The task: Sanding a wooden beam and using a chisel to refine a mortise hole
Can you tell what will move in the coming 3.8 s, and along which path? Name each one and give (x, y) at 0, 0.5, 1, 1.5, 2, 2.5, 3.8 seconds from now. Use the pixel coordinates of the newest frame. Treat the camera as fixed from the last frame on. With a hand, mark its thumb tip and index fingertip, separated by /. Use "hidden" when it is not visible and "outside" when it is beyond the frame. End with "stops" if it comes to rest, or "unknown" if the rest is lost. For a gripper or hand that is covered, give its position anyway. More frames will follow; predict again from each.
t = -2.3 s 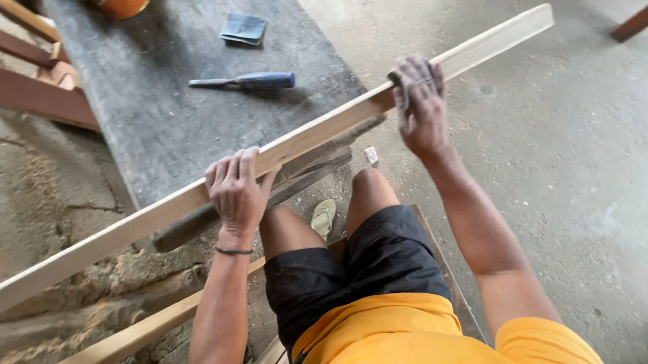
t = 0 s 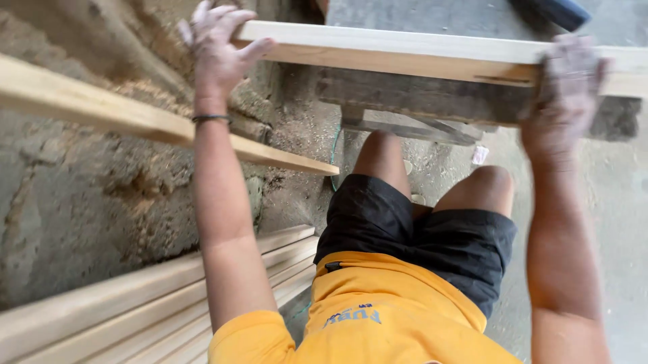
long pale wooden beam: (562, 67) (574, 61) (573, 63) (529, 65) (460, 66) (447, 65) (519, 47)
blue-grey sandpaper piece: (552, 66) (428, 69) outside (343, 60) (354, 66) (259, 48) hidden
left hand: (275, 44)/(255, 22) (267, 38)/(252, 12) (244, 35)/(229, 7) (199, 35)/(196, 19) (166, 47)/(192, 17) (153, 58)/(193, 14) outside/(215, 20)
right hand: (545, 76)/(551, 47) (440, 86)/(433, 52) outside (345, 74)/(336, 44) (353, 79)/(341, 56) (275, 74)/(240, 57) unknown

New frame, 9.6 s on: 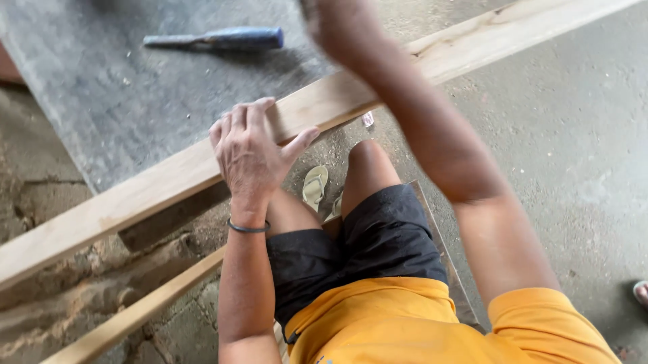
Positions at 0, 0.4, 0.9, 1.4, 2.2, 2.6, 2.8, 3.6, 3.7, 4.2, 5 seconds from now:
long pale wooden beam: (314, 109) (318, 102) (327, 100) (318, 106) (279, 113) (264, 115) (257, 117) (274, 112) stops
blue-grey sandpaper piece: hidden (220, 34) (218, 27) (219, 10) (219, 10) hidden hidden hidden hidden hidden hidden
blue-handled chisel: (215, 39) (215, 39) (215, 39) (215, 39) (215, 39) (203, 31) (225, 35) (345, 158) (340, 159) (343, 162) (341, 148)
left hand: (314, 128)/(269, 105) (304, 132)/(272, 99) (305, 133)/(272, 103) (305, 142)/(261, 106) (254, 152)/(218, 117) (242, 147)/(213, 111) (244, 147)/(213, 111) (287, 155)/(293, 147) (287, 148)/(292, 142) (285, 143)/(288, 147) (282, 140)/(288, 144)
right hand: (299, 9)/(294, 18) (227, 43)/(214, 0) (237, 18)/(237, 30) (230, 60)/(224, 39) (397, 161)/(397, 159) (232, 46)/(230, 35) (234, 42)/(249, 36) (368, 172)/(365, 162) (370, 172)/(366, 163) (373, 173)/(368, 159) (371, 156)/(374, 143)

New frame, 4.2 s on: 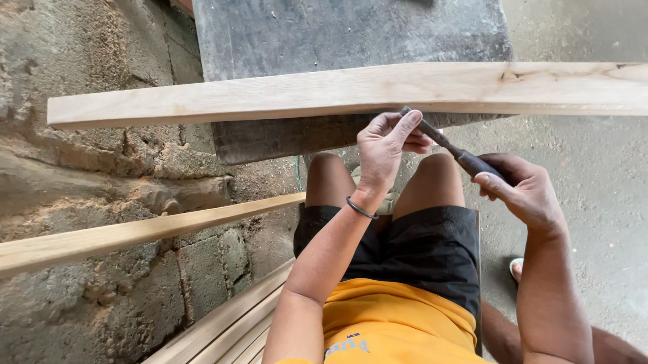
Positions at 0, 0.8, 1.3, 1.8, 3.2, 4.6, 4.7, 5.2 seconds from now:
blue-handled chisel: (459, 155) (462, 141) (461, 140) (462, 142) (435, 136) (447, 135) (438, 134) (509, 151)
left hand: (416, 116)/(414, 122) (410, 113)/(412, 119) (408, 112)/(411, 118) (409, 114)/(411, 121) (381, 114)/(383, 120) (393, 109)/(395, 115) (388, 107)/(390, 114) (463, 118)/(465, 120)
right hand: (477, 177)/(474, 164) (483, 162)/(489, 150) (483, 160)/(490, 150) (483, 161)/(492, 151) (459, 154)/(466, 145) (465, 155)/(474, 146) (460, 156)/(468, 145) (520, 171)/(528, 165)

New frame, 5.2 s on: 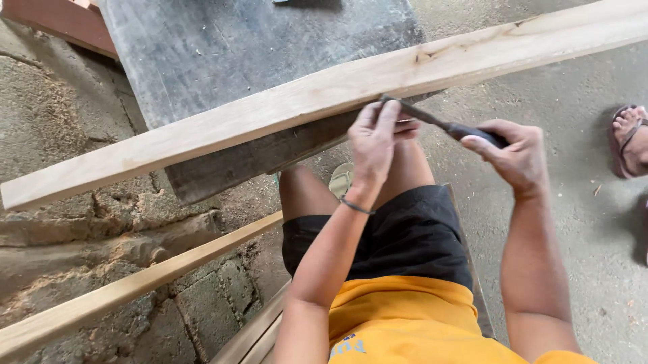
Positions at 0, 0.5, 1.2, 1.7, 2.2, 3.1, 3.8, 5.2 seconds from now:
blue-handled chisel: (446, 125) (486, 114) (473, 113) (471, 108) (481, 106) (467, 106) (429, 114) (431, 116)
left hand: (394, 106)/(398, 108) (436, 93)/(443, 101) (416, 98)/(423, 105) (414, 96)/(423, 101) (422, 92)/(430, 100) (405, 99)/(414, 105) (369, 109)/(380, 115) (371, 111)/(380, 115)
right hand: (463, 141)/(469, 133) (507, 129)/(515, 124) (494, 126)/(503, 120) (495, 120)/(502, 108) (507, 116)/(513, 107) (490, 117)/(497, 109) (453, 121)/(462, 114) (452, 123)/(460, 114)

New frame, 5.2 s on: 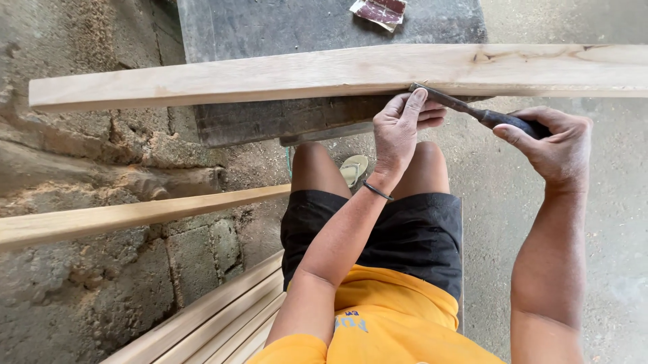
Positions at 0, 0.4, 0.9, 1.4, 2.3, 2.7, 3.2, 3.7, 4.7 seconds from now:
long pale wooden beam: (395, 69) (395, 69) (395, 69) (388, 68) (376, 65) (374, 61) (400, 56) stops
blue-handled chisel: (478, 114) (442, 110) (411, 122) (592, 157) outside outside outside outside outside
left hand: (419, 94)/(428, 100) (383, 93)/(392, 101) (306, 102)/(311, 109) (450, 128)/(430, 86) (578, 82)/(582, 91) (605, 75)/(606, 94) outside/(646, 113) outside outside
right hand: (496, 127)/(507, 120) (461, 122)/(471, 114) (438, 137)/(449, 126) (607, 183)/(603, 178) outside outside outside outside outside

